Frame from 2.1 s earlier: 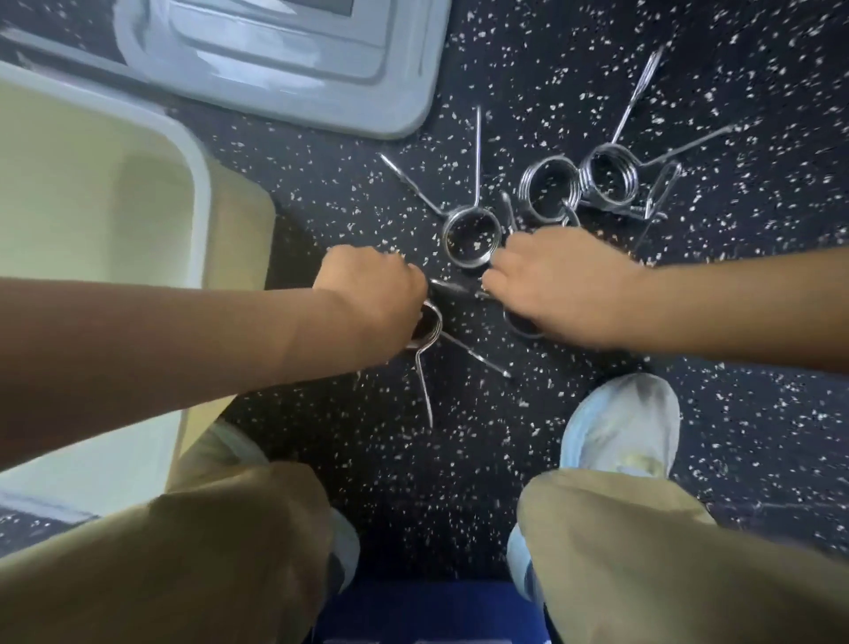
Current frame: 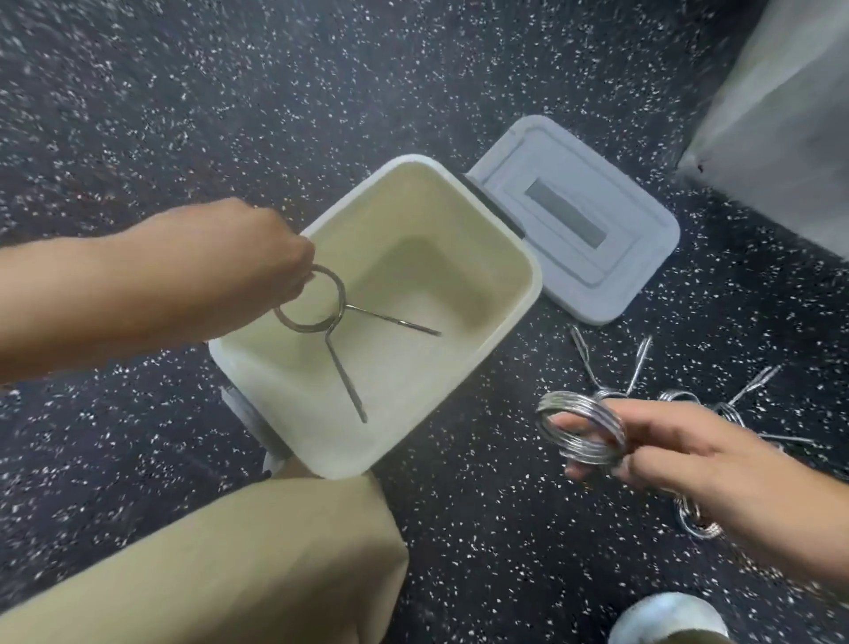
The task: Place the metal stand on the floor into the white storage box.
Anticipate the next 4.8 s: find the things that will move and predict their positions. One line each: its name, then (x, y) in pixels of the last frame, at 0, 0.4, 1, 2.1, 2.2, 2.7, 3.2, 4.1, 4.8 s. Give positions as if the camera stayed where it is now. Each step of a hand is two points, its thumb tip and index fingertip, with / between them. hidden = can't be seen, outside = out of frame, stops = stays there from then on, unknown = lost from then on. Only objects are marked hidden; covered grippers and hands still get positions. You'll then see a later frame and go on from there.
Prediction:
metal spring clip: (328, 309) (351, 349) (356, 347) (364, 345) stops
metal spring clip: (582, 429) (540, 351) (482, 238) (407, 287) (408, 284) (409, 295) stops
metal spring clip: (612, 386) (612, 386) (612, 386) (612, 386) (612, 386) (612, 386) (612, 386) (612, 403) (594, 410)
metal spring clip: (698, 514) (698, 514) (698, 514) (698, 514) (698, 514) (698, 514) (698, 514) (720, 512) (722, 551)
left hand: (300, 266)/(251, 273) (309, 316)/(309, 335) (306, 319)/(316, 335) (341, 332)/(328, 336) (344, 332)/(329, 335) (381, 307)/(360, 300) (501, 339)/(451, 336) (623, 400)/(604, 384) (602, 404)/(578, 387)
right hand: (593, 457)/(553, 453) (540, 384)/(518, 382) (470, 250)/(461, 264) (413, 317)/(406, 328) (412, 312)/(407, 324) (466, 258)/(479, 271) (726, 374)/(765, 406) (728, 512)/(704, 477) (739, 570)/(745, 559)

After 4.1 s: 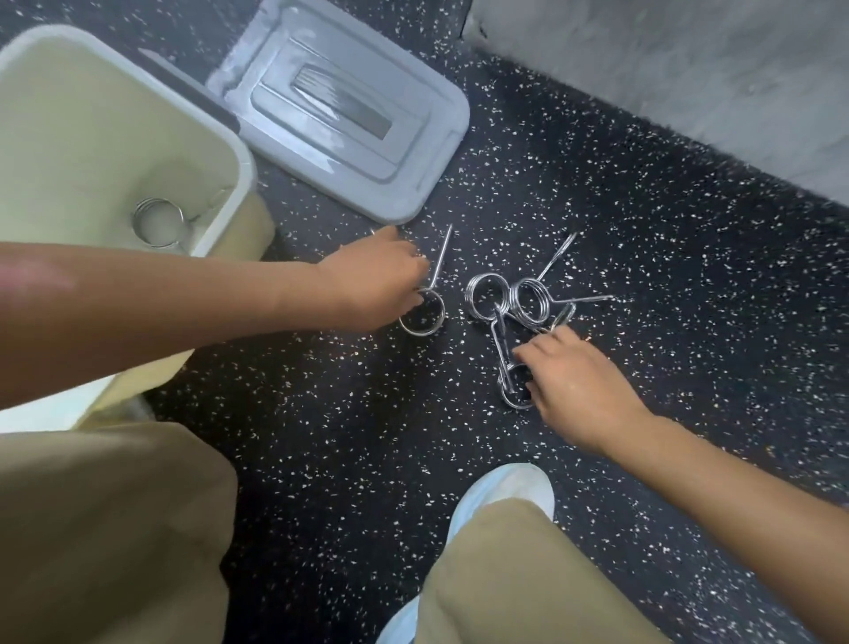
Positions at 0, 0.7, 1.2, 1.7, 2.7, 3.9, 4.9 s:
metal spring clip: (422, 301) (402, 313) (353, 325) (257, 318) (53, 242) (120, 292) (108, 276)
metal spring clip: (521, 381) (532, 416) (491, 387) (415, 321) (344, 309) (193, 227) (166, 226)
left hand: (424, 295)/(411, 284) (403, 304)/(379, 292) (379, 326)/(325, 310) (242, 327)/(251, 317) (61, 234)/(18, 226) (110, 260)/(88, 262) outside
right hand: (534, 380)/(518, 354) (556, 430)/(556, 419) (508, 382)/(516, 381) (426, 318)/(414, 286) (349, 310)/(335, 283) (179, 197)/(172, 192) (169, 204)/(177, 206)

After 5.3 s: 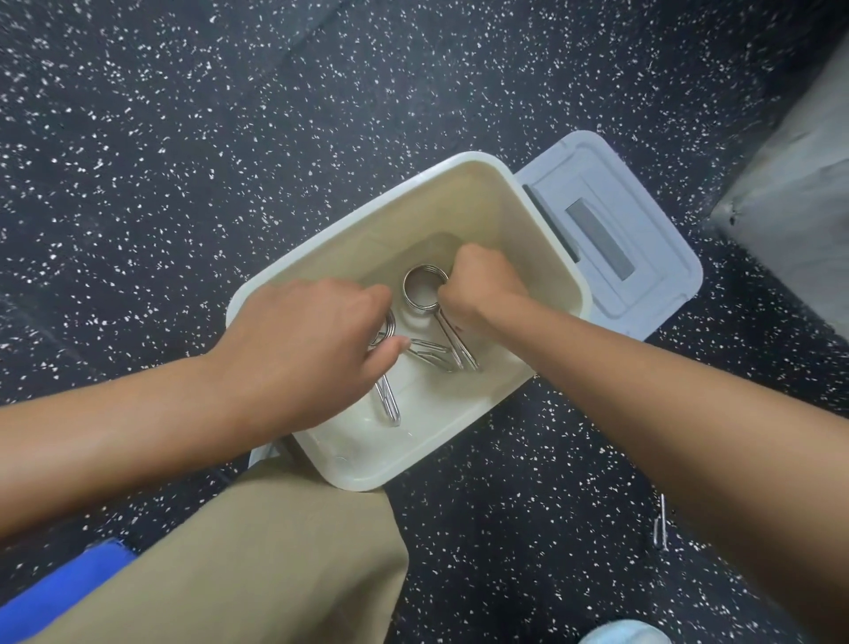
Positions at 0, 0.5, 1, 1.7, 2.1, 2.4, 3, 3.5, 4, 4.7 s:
metal spring clip: (673, 458) (673, 458) (673, 458) (673, 458) (676, 462) (666, 458) (659, 462) (642, 496) (605, 442) (379, 309)
metal spring clip: (715, 474) (715, 474) (715, 474) (715, 474) (715, 476) (710, 467) (746, 494) (757, 508) (716, 479) (613, 417)
left hand: (416, 331)/(369, 330) (471, 341)/(419, 337) (661, 412)/(596, 392) (687, 450)/(659, 427) (677, 451)/(632, 446) (669, 447)/(629, 446) (651, 442)/(635, 451) (621, 470)/(603, 487) (591, 415)/(538, 442) (335, 295)/(307, 326)
right hand: (454, 290)/(452, 290) (499, 280)/(499, 287) (739, 393)/(738, 402) (749, 484)/(741, 477) (736, 476)/(710, 474) (715, 466)/(729, 455) (754, 493)/(756, 483) (758, 493)/(764, 502) (716, 455)/(719, 462) (608, 396)/(617, 406)

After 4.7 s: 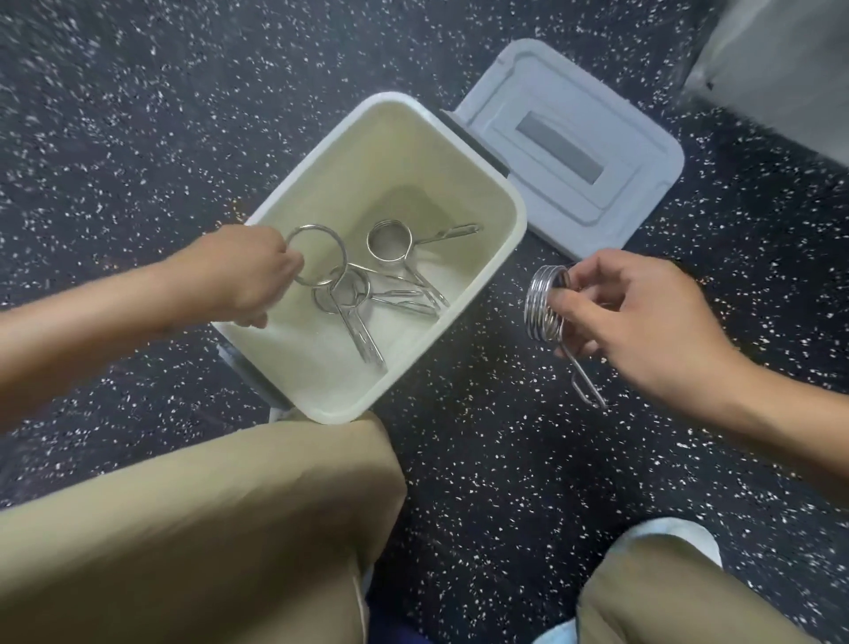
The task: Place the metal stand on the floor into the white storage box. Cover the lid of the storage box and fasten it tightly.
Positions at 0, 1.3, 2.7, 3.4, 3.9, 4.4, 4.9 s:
metal spring clip: (326, 264) (350, 274) (341, 261) stops
metal spring clip: (552, 309) (429, 198) (394, 234) stops
gray plastic box lid: (561, 147) (561, 147) (561, 147) (561, 147) (559, 156) (595, 173) (647, 175)
left hand: (285, 261)/(262, 292) (340, 269)/(307, 296) (344, 272)/(302, 301) (355, 270)/(316, 296) (351, 259)/(315, 287) (342, 242)/(306, 273) (354, 235)/(316, 267)
right hand: (547, 292)/(558, 299) (426, 175)/(442, 182) (407, 211)/(422, 222) (546, 144)/(555, 128) (550, 158)/(572, 158) (592, 186)/(621, 190) (647, 187)/(686, 186)

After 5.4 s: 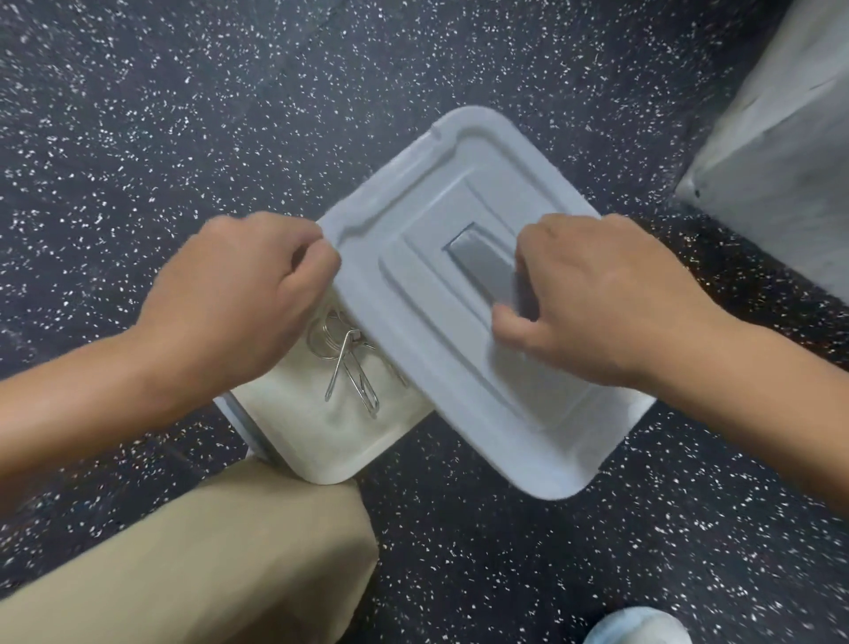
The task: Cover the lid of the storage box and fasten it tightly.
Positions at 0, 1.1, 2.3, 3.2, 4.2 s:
gray plastic box lid: (497, 299) (368, 317) (384, 311) (360, 310) (360, 310)
left hand: (323, 246)/(288, 290) (209, 315)/(166, 362) (274, 395)/(251, 455) (517, 401)/(502, 395) (524, 407)/(487, 412)
right hand: (492, 294)/(534, 281) (375, 307)/(382, 286) (457, 231)/(488, 228) (531, 206)/(519, 243) (588, 400)/(578, 440)

